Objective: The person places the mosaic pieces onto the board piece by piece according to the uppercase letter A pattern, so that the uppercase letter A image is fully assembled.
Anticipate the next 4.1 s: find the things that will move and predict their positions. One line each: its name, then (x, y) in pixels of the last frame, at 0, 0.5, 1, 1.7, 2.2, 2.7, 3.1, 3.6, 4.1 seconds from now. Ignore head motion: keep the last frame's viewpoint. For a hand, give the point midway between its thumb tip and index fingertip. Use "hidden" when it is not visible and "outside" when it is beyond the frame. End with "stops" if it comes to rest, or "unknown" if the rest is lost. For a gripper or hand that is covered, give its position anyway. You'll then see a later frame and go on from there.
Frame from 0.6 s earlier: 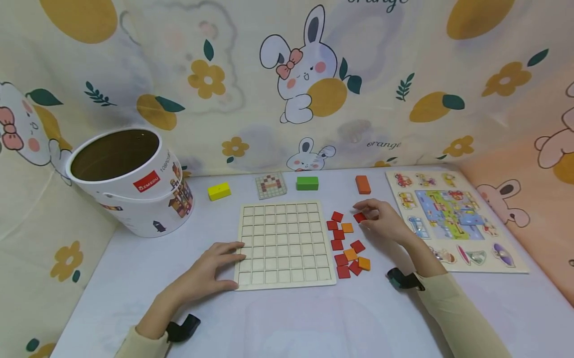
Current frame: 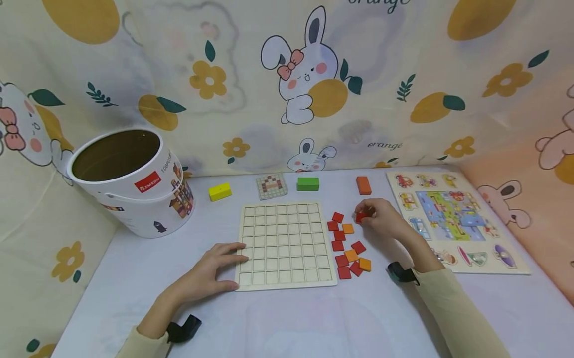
red square mosaic tile: (360, 217) (291, 208) (280, 209) stops
red square mosaic tile: (338, 217) (338, 217) (338, 217) (338, 217) (338, 217) (340, 216) (342, 216) (311, 210) (270, 218)
right hand: (362, 215) (297, 204) (285, 207) (321, 209) (342, 216) (343, 217) (344, 218) (316, 208) (273, 216)

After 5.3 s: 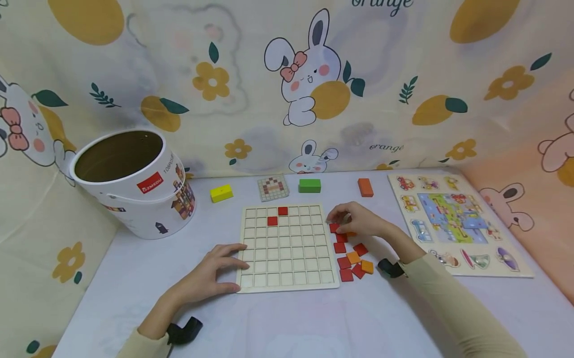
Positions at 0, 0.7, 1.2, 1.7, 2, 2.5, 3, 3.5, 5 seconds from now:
red square mosaic tile: (334, 228) (333, 227) (298, 216) (295, 220) stops
red square mosaic tile: (361, 250) (361, 250) (361, 250) (361, 250) (361, 250) (361, 250) hidden hidden (317, 232)
right hand: (336, 224) (334, 222) (302, 213) (297, 218) (299, 215) (323, 217) (302, 231) (311, 229) (318, 232)

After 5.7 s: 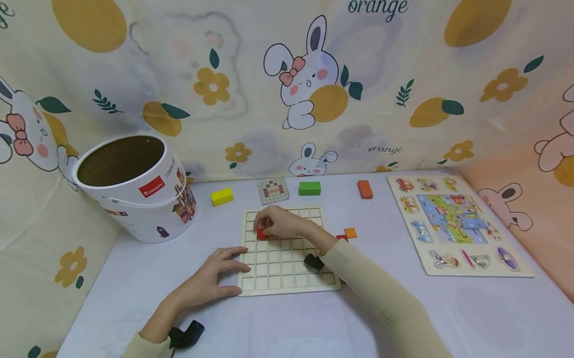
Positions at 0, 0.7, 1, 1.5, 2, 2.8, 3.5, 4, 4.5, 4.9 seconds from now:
red square mosaic tile: (360, 273) (360, 273) (360, 273) (360, 273) (359, 273) (361, 279) (334, 263) (268, 238) (261, 245) (262, 245)
right hand: (265, 232) (265, 232) (281, 223) (344, 240) (363, 274) (362, 279) (333, 261) (272, 239) (266, 244) (271, 239)

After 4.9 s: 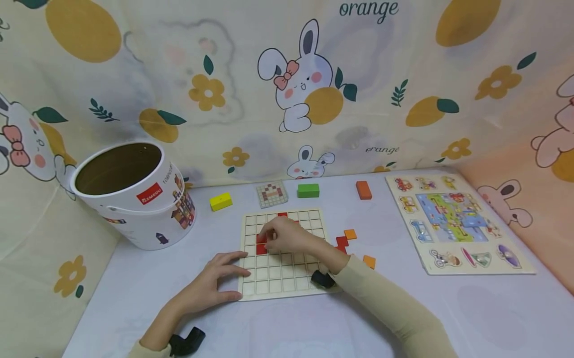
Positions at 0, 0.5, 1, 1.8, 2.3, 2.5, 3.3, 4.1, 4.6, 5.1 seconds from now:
red square mosaic tile: (348, 279) (348, 279) (347, 278) (351, 285) (333, 267) (303, 255) (263, 259) stops
right hand: (270, 242) (331, 235) (350, 272) (349, 287) (331, 269) (305, 255) (264, 256) (276, 262) (279, 277) (342, 249)

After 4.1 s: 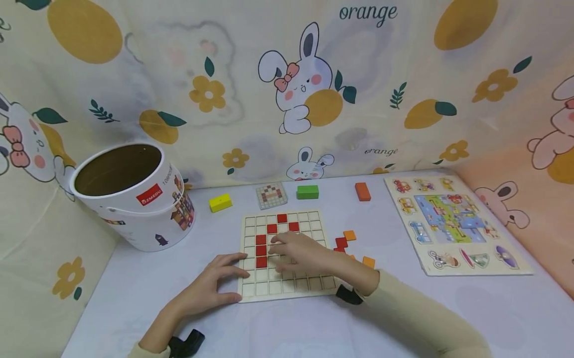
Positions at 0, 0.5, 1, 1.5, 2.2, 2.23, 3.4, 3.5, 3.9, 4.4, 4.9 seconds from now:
red square mosaic tile: (339, 251) (339, 251) (339, 252) (342, 255) (307, 233) stops
red square mosaic tile: (341, 243) (341, 243) (341, 243) (341, 243) (341, 243) (341, 243) (343, 244) (343, 245) (343, 246) (340, 244) (308, 242)
right hand: (276, 263) (279, 278) (342, 250) (345, 255) (312, 230) (311, 230) (345, 242) (345, 243) (344, 247) (341, 245) (312, 241)

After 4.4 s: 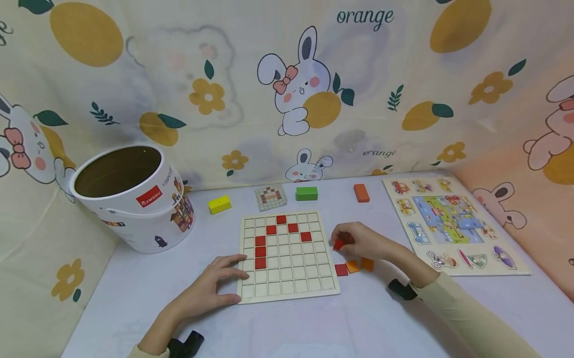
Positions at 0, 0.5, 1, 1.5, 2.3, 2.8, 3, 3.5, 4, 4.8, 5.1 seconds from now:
red square mosaic tile: (339, 245) (307, 243) stops
red square mosaic tile: (342, 270) (342, 270) (342, 270) (342, 270) (342, 274) (335, 259) (319, 251) (310, 258) stops
right hand: (340, 246) (311, 242) (310, 244) (336, 254) (345, 275) (338, 259) (323, 250) (314, 257) (320, 243) (351, 237) (358, 238)

